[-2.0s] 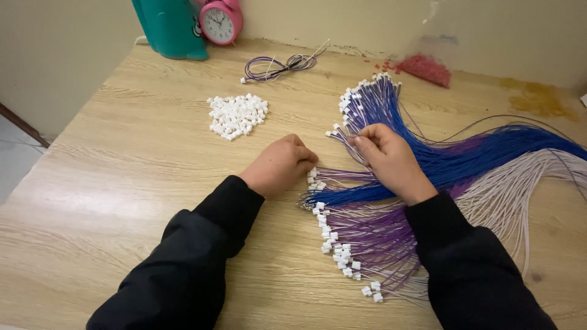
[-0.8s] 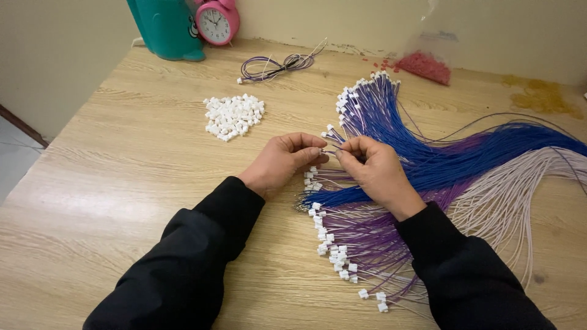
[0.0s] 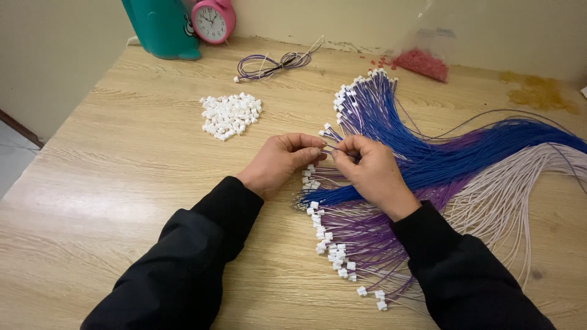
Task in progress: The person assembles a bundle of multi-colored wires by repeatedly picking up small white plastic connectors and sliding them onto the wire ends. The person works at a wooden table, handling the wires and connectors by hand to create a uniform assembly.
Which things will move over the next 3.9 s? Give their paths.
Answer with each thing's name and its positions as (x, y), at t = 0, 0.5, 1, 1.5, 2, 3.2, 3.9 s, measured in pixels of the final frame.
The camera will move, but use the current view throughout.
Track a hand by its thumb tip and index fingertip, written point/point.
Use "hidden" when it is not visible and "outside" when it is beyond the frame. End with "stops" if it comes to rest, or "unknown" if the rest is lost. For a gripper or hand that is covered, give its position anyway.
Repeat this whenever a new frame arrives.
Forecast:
left hand: (321, 151)/(325, 142) (322, 152)/(326, 145) (316, 140)/(318, 134) (317, 138)/(314, 133) (315, 143)/(319, 136) (319, 150)/(324, 141) (319, 152)/(324, 141)
right hand: (335, 157)/(334, 155) (331, 158)/(331, 158) (329, 156)/(325, 154) (326, 170)/(325, 168) (336, 154)/(335, 154) (338, 148)/(336, 147) (339, 156)/(339, 155)

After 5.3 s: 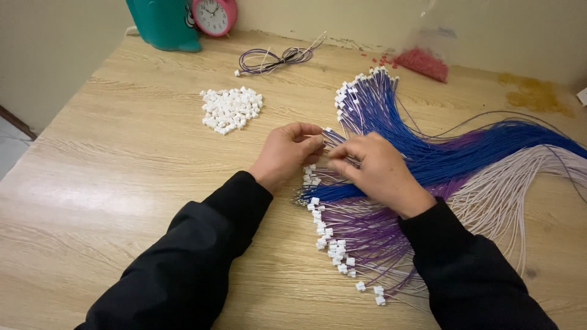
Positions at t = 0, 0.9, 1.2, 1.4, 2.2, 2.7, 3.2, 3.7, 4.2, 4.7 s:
left hand: (324, 139)/(322, 132) (329, 130)/(331, 143) (331, 147)/(330, 147) (330, 146)/(331, 146) (325, 149)/(327, 145) (324, 147)/(327, 144) (321, 151)/(326, 146) stops
right hand: (333, 165)/(330, 160) (340, 161)/(341, 159) (340, 159)/(339, 156) (325, 182)/(327, 181) (339, 155)/(335, 155) stops

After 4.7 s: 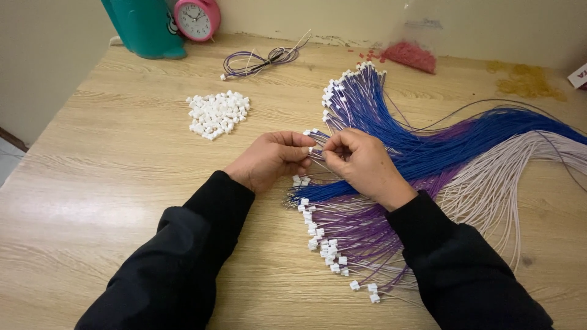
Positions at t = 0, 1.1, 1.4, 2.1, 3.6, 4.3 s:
left hand: (310, 152)/(313, 146) (312, 152)/(315, 145) (314, 152)/(316, 146) (310, 145)/(312, 140) (307, 143)/(312, 139) (303, 147)/(311, 134)
right hand: (324, 155)/(327, 154) (322, 154)/(325, 154) (320, 155)/(323, 156) (328, 145)/(323, 141) (331, 152)/(328, 152) (328, 146)/(324, 149)

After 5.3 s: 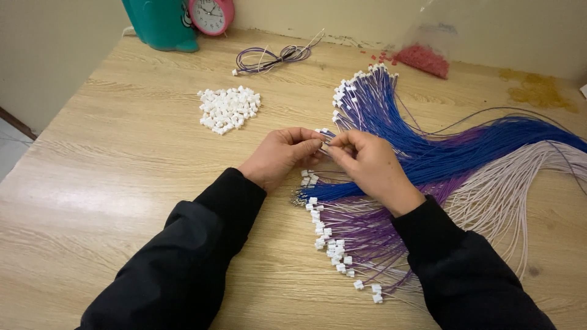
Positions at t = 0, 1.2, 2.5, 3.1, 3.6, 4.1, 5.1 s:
right hand: (331, 153)/(331, 151) (338, 146)/(337, 154) (332, 146)/(331, 153) (335, 136)/(331, 140) (326, 160)/(324, 156) (315, 184)/(320, 185) (335, 150)/(332, 155)

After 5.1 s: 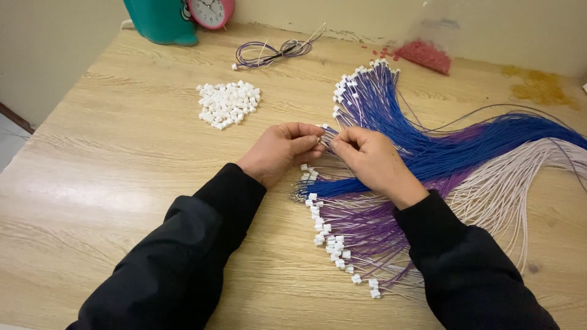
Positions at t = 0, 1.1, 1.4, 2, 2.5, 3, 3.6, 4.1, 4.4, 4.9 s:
right hand: (335, 146)/(333, 151) (331, 147)/(333, 151) (332, 147)/(334, 151) (331, 146)/(332, 152) (333, 143)/(331, 142) (331, 166)/(335, 169) (329, 163)/(342, 166) (339, 151)/(348, 152) (335, 159)/(338, 157) (323, 180)/(329, 181)

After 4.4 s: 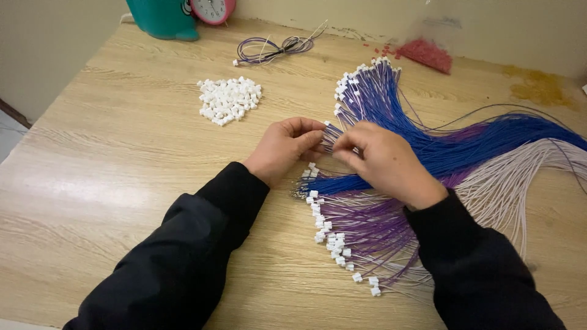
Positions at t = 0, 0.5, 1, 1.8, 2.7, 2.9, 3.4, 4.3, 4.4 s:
right hand: (337, 155)/(339, 154) (325, 177)/(330, 177) (327, 162)/(327, 164) (336, 140)/(335, 137) (334, 140)/(338, 140) (333, 141)/(337, 142) (336, 138)/(338, 139) (334, 140)/(336, 143) (333, 141)/(334, 142)

